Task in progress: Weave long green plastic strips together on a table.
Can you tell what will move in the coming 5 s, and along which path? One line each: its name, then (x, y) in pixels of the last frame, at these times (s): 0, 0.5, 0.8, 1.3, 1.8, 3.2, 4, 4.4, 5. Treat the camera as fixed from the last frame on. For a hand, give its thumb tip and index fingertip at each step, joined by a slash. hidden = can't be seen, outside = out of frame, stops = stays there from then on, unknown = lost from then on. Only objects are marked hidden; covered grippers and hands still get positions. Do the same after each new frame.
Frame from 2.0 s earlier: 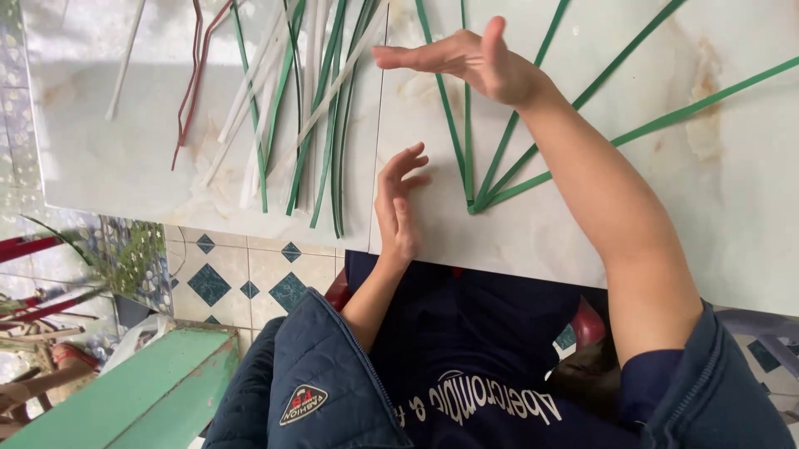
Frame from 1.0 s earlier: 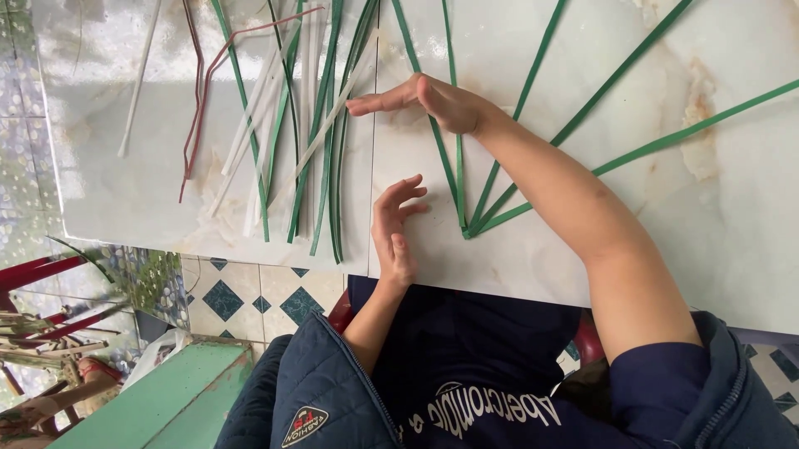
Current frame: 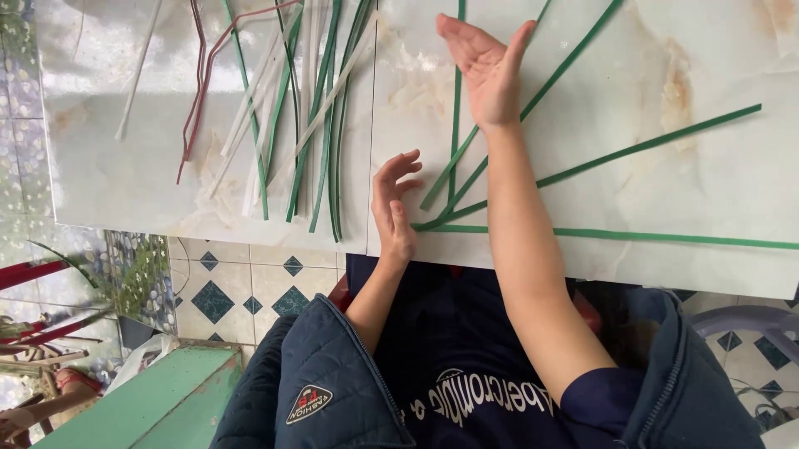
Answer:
bunch of long green plastic strips: (531, 125) (531, 126) (532, 131) (527, 131) (520, 110) (557, 101) (610, 90) (613, 110) (620, 98)
left hand: (395, 202)/(405, 158) (498, 222)/(455, 144) (499, 255)/(483, 164) (503, 228)/(481, 165) (477, 188)/(473, 160) (474, 193)/(460, 203) (426, 182)/(459, 161) (399, 196)/(438, 152) (414, 193)/(444, 149)
right hand: (532, 30)/(441, 20) (494, 32)/(447, 34) (497, 27)/(454, 40) (450, 48)/(438, 63) (449, 146)/(445, 128) (594, 107)/(556, 85) (634, 67)/(599, 87) (655, 85)/(615, 96) (640, 81)/(607, 79)

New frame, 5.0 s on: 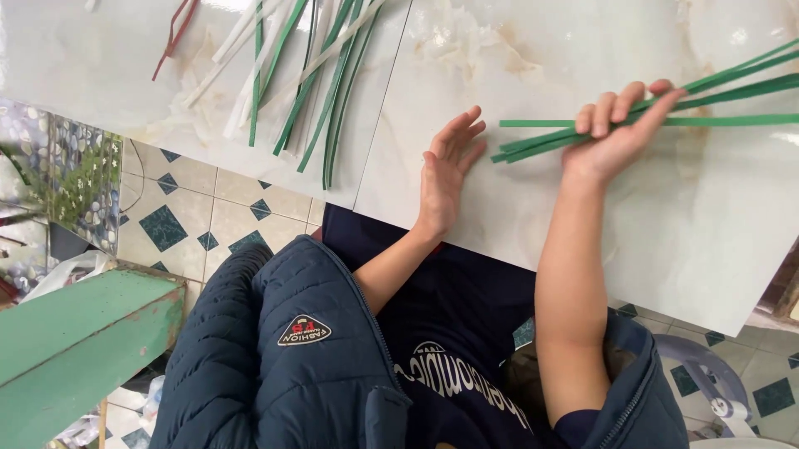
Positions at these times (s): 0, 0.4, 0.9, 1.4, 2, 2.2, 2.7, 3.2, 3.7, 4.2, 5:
bunch of long green plastic strips: (637, 115) (529, 88) (545, 81) (552, 87) (523, 91) (523, 91) (523, 91) (527, 94) (525, 94) (531, 95) (541, 152)
left hand: (428, 153)/(467, 116) (426, 152)/(469, 115) (451, 151)/(477, 119) (472, 155)/(485, 122) (497, 165)/(498, 167) (490, 160)/(497, 168) (491, 156)/(502, 158) (490, 157)/(491, 170) (491, 156)/(506, 161) (490, 159)/(499, 169) (491, 210)/(499, 226)
right hand: (676, 97)/(644, 87) (511, 94)/(500, 88) (537, 85)/(520, 74) (533, 87)/(540, 60) (513, 96)/(508, 68) (535, 89)/(506, 80) (526, 95)/(506, 72) (523, 98)/(518, 76) (532, 92)/(522, 64) (539, 86)/(525, 83) (553, 136)/(529, 149)

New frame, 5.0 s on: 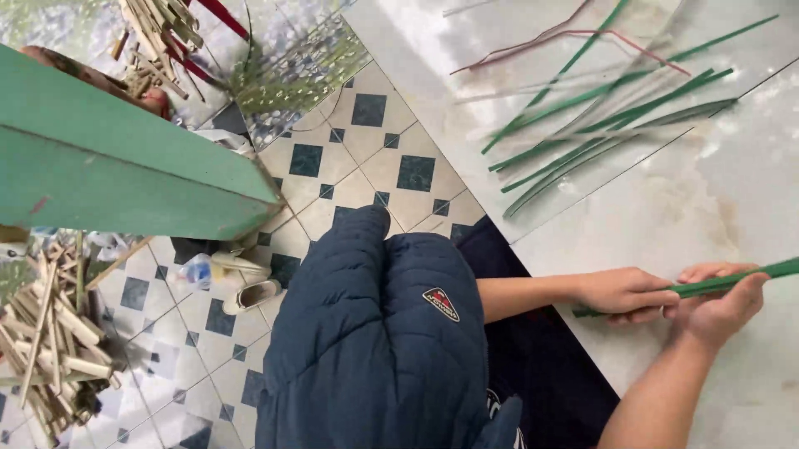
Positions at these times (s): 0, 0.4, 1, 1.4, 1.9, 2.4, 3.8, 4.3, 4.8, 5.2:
bunch of long green plastic strips: (743, 279) (734, 279) (741, 298) (723, 306) (695, 320) (733, 324) (702, 321) (733, 330) (754, 349) (745, 350)
left hand: (675, 297)/(662, 318) (658, 302)/(645, 314) (595, 316)/(595, 337) (589, 324)/(588, 336) (594, 336)/(598, 345) (595, 337)/(585, 346) (575, 391)/(561, 409) (568, 398)/(561, 413) (562, 401)/(552, 416) (557, 409)/(551, 420)
right hand: (759, 273)/(715, 277) (698, 285)/(662, 289) (633, 311)/(620, 299) (625, 323)/(616, 321) (611, 329)/(612, 324) (617, 327)/(617, 311) (657, 344)/(634, 315) (656, 343)/(663, 322) (661, 342)/(657, 331) (664, 361)/(651, 328)

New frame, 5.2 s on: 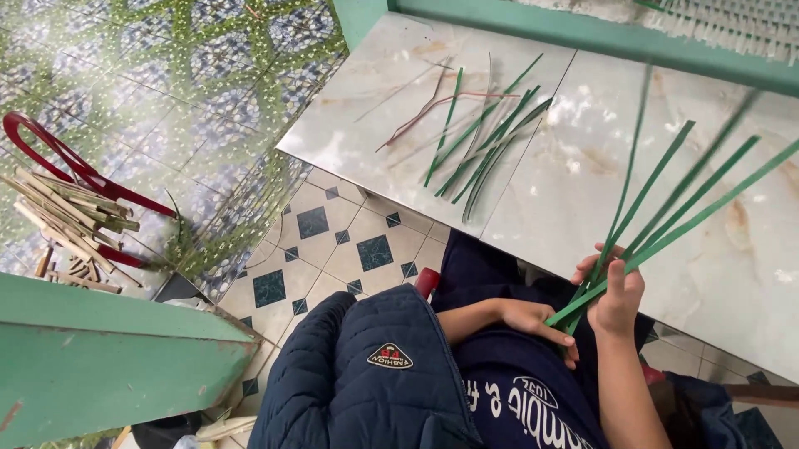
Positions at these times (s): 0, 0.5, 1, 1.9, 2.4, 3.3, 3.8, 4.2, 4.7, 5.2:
bunch of long green plastic strips: (655, 224) (639, 221) (650, 220) (634, 224) (626, 227) (638, 230) (641, 228) (646, 229) (662, 215) (620, 220)
left hand: (575, 345)/(577, 362) (583, 344)/(583, 359) (589, 344)/(585, 357) (590, 348)/(580, 357) (593, 340)/(579, 356) (585, 306)/(559, 331) (566, 275)/(553, 320) (573, 265)/(596, 317) (601, 286)/(607, 300) (566, 272)/(567, 311)
right hand: (617, 258)/(599, 247) (612, 255)/(600, 244) (618, 254)/(605, 243) (647, 257)/(603, 235) (632, 258)/(596, 245) (636, 251)/(606, 241) (657, 252)/(608, 229) (627, 241)/(616, 230) (621, 240)/(632, 221) (594, 253)/(573, 256)

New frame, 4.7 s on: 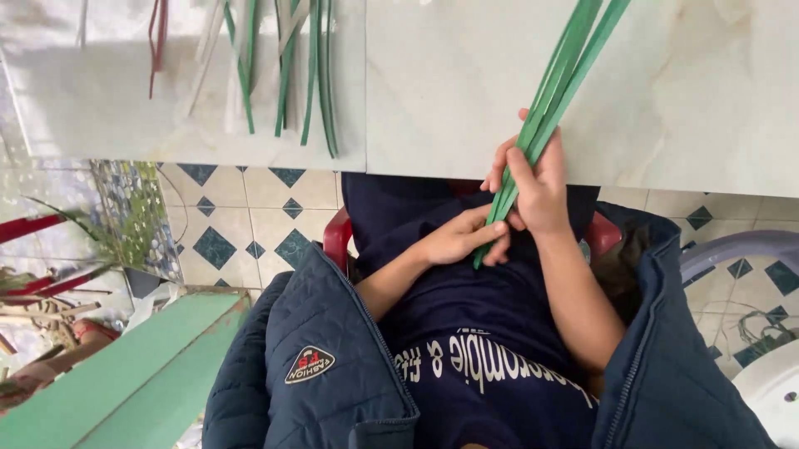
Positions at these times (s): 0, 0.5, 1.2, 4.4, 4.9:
bunch of long green plastic strips: (557, 94) (511, 97) (482, 85) (471, 74) (469, 70)
left hand: (505, 224)/(516, 234) (467, 200)/(482, 245) (476, 217)/(471, 250) (484, 209)/(474, 236) (482, 206)/(475, 238)
right hand: (514, 152)/(522, 115) (491, 166)/(468, 177) (459, 186)/(441, 186) unknown

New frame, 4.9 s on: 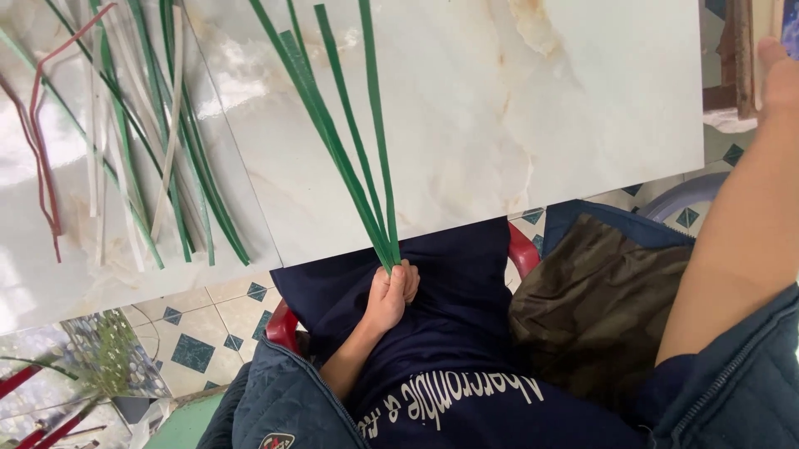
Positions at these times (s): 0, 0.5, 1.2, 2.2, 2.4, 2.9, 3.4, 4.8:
bunch of long green plastic strips: (343, 131) (361, 133) (349, 188) (366, 190) (360, 187) (359, 195) (361, 201) (379, 196)
left hand: (398, 264)/(403, 294) (402, 266)/(409, 298) (378, 279)/(395, 268) (369, 256)/(386, 248) (364, 258)/(384, 252) (379, 256)/(384, 245) (378, 265)/(393, 263) (409, 275)/(404, 268)
right hand: (768, 24)/(798, 43) (711, 95)/(743, 66) (380, 251)/(376, 246) (355, 230)/(353, 226) (361, 226)/(354, 215) (359, 230)/(354, 215) (359, 233)/(353, 217) (372, 228)/(366, 206)

